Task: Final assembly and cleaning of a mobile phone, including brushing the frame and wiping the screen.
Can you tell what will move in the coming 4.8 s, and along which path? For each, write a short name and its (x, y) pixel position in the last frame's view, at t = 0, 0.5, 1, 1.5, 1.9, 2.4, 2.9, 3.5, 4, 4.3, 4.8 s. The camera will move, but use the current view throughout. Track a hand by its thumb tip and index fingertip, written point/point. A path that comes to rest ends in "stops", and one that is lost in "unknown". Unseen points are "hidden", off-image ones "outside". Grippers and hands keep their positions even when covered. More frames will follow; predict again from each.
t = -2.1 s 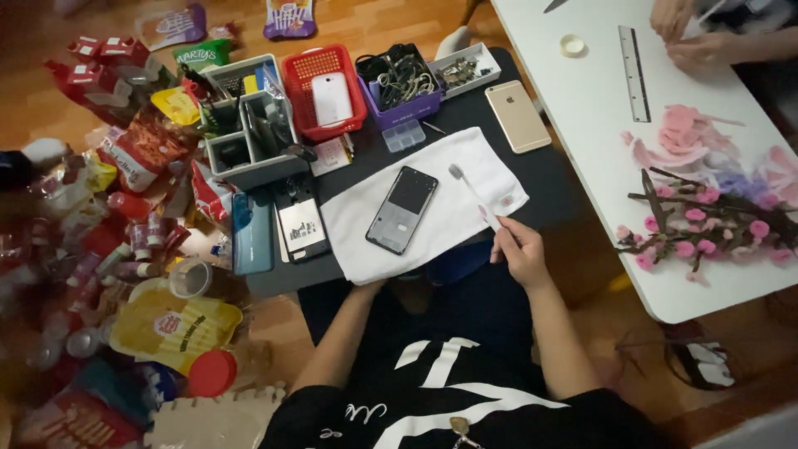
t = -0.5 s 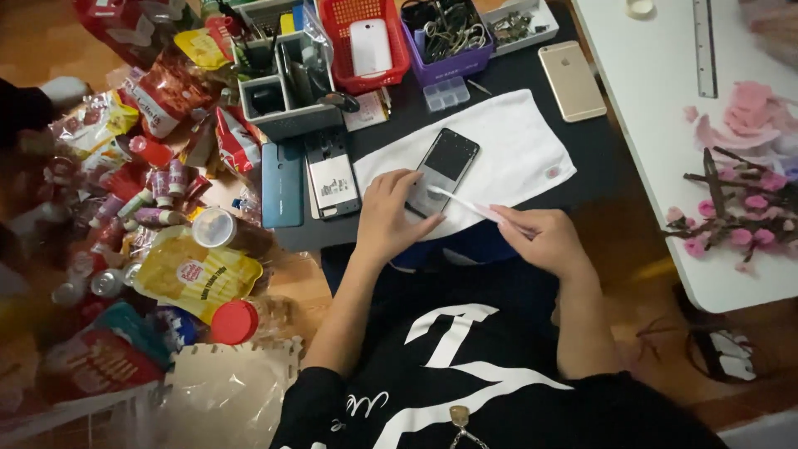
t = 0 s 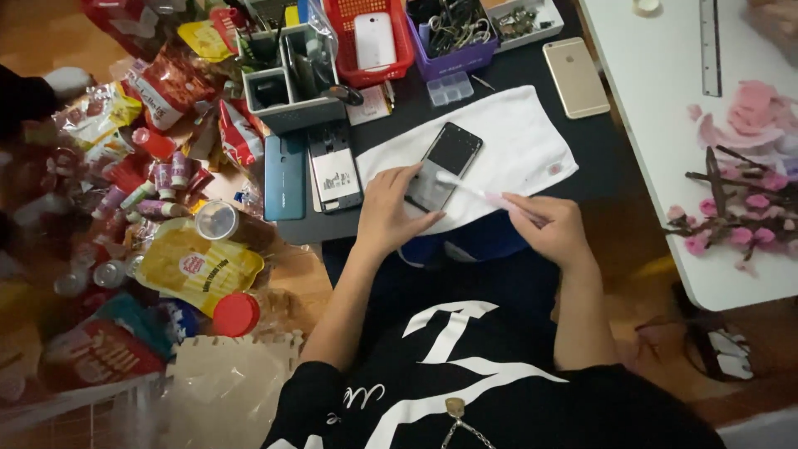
pink and white toothbrush: (489, 198) (464, 204) (452, 209) (471, 197) (502, 180) (504, 84) (481, 90) (467, 108) (480, 127) (464, 129) (450, 113)
left hand: (437, 215)/(421, 164) (436, 212)/(420, 158) (431, 205)/(414, 150) (424, 204)/(403, 148) (423, 203)/(412, 158) (458, 194)/(457, 161) (469, 198)/(466, 161) (454, 177)/(461, 169) stops
right hand: (512, 212)/(503, 197) (483, 221)/(479, 205) (464, 227)/(458, 205) (488, 219)/(482, 197) (514, 200)/(512, 198) (465, 115)/(477, 105) (464, 115)/(473, 113) (457, 122)/(467, 122) (464, 142)/(473, 146) (450, 140)/(461, 146) (433, 122)/(443, 126)

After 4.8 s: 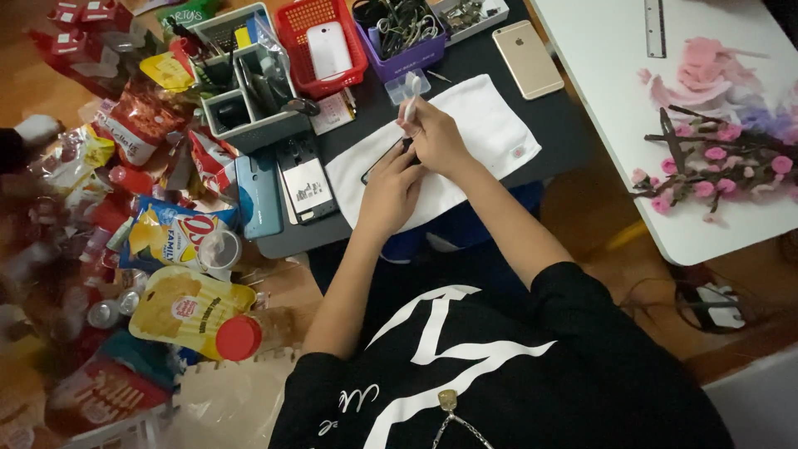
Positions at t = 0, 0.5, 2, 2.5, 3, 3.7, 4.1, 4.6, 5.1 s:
pink and white toothbrush: (409, 110) (415, 106) (414, 118) (409, 120) (417, 118) (432, 111) (440, 99) (422, 109) (422, 114)
left hand: (422, 174)/(431, 168) (421, 172)/(409, 156) (424, 173)/(408, 164) (423, 175)/(406, 160) (422, 175)/(407, 161) (423, 175)/(410, 153) stops
right hand: (394, 120)/(404, 122) (403, 119)/(408, 118) (402, 133)/(408, 133) (393, 137)/(401, 138) (401, 132)/(402, 131) (416, 119)/(418, 120) (421, 111)/(420, 113) (406, 124)/(408, 121) (405, 127)/(413, 129)

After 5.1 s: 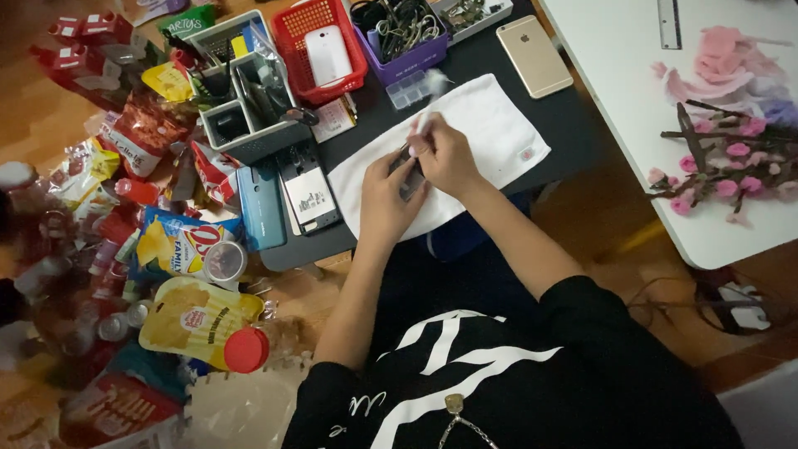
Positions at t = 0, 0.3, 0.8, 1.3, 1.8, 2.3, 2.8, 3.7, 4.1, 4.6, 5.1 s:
pink and white toothbrush: (424, 118) (425, 117) (423, 121) (418, 125) (437, 106) (439, 101) (406, 137) (417, 129) (409, 132) (411, 135) (419, 139)
left hand: (429, 182)/(416, 157) (429, 182)/(416, 160) (428, 183)/(416, 161) (426, 181)/(417, 162) (427, 183)/(417, 165) (429, 186)/(419, 165) (428, 185)/(412, 160) (425, 188)/(400, 158) (424, 188)/(402, 160) (426, 186)/(405, 159) (424, 188)/(397, 157)
right hand: (407, 133)/(415, 135) (410, 129)/(418, 134) (406, 132)/(419, 137) (402, 138)/(414, 141) (420, 121)/(423, 125) (425, 111)/(424, 119) (390, 148)/(417, 153) (395, 147)/(416, 162) (391, 151)/(414, 163) (391, 151)/(414, 165) (396, 149)/(413, 158)

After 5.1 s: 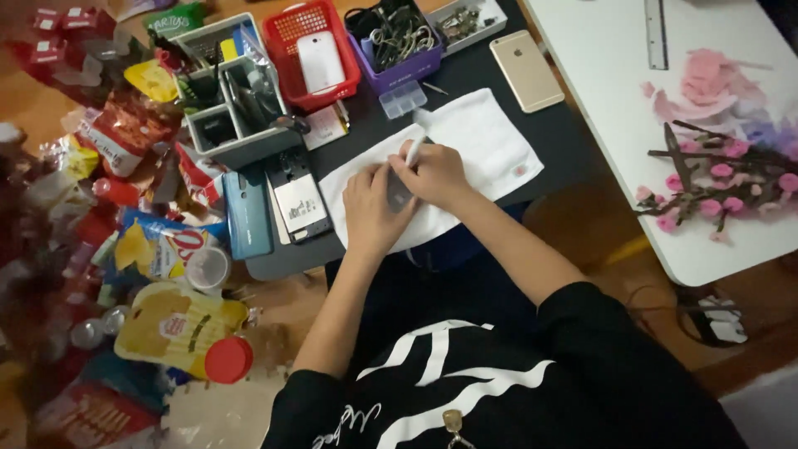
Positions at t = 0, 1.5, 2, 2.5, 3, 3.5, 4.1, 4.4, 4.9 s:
pink and white toothbrush: (414, 150) (414, 159) (420, 146) (448, 156) (445, 201) (429, 212) (452, 193) (447, 187) (458, 158)
left hand: (418, 199)/(392, 167) (400, 212)/(372, 182) stops
right hand: (391, 159)/(407, 168) (390, 168)/(407, 177) (385, 166)/(399, 163) (447, 187)/(451, 174) (462, 212)/(448, 197) (447, 222)/(439, 213) (463, 207)/(459, 196) (461, 204)/(456, 190) (471, 168)/(463, 158)

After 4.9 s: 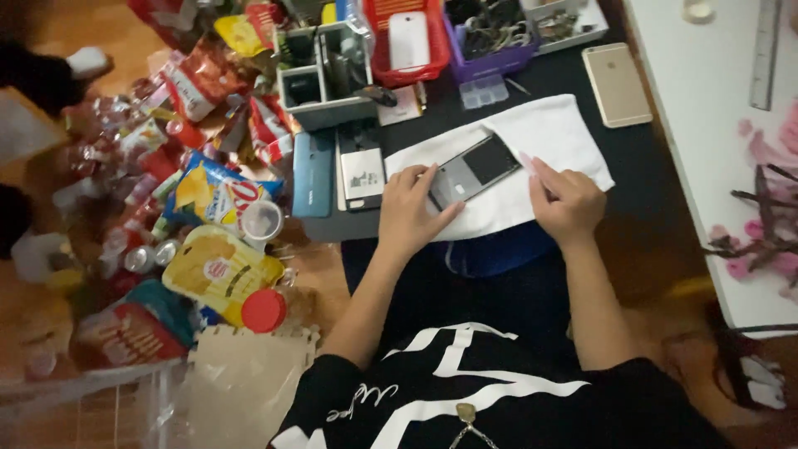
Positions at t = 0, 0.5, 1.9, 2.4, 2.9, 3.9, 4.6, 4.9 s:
pink and white toothbrush: (526, 162) (525, 163) (512, 196) (529, 186) (501, 214) (504, 204) (485, 210) (490, 209)
right hand: (537, 174)/(532, 162) (534, 176)/(532, 163) (524, 210)/(521, 201) (538, 207)/(535, 193) (510, 238)/(508, 227) (514, 233)/(513, 215) (500, 236)/(495, 218) (502, 233)/(497, 217)

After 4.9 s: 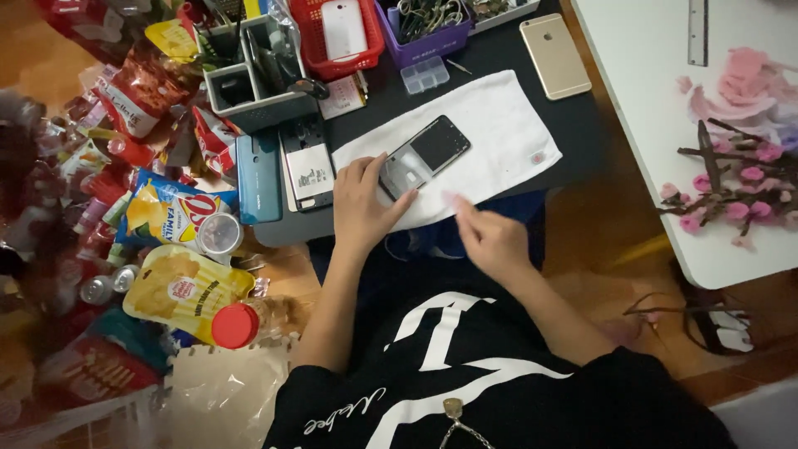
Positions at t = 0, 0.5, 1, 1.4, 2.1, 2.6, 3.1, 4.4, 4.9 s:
pink and white toothbrush: (444, 195) (433, 199) (443, 179) (453, 209) (441, 198) (472, 176) (451, 200) (439, 193) (437, 189)
right hand: (458, 218)/(452, 202) (448, 215)/(449, 215) (458, 202)/(455, 193) (473, 220)/(464, 207) (452, 215)/(449, 208) (480, 195)/(480, 187) (470, 216)/(464, 206) (453, 206)/(450, 199) (450, 205)/(451, 200)

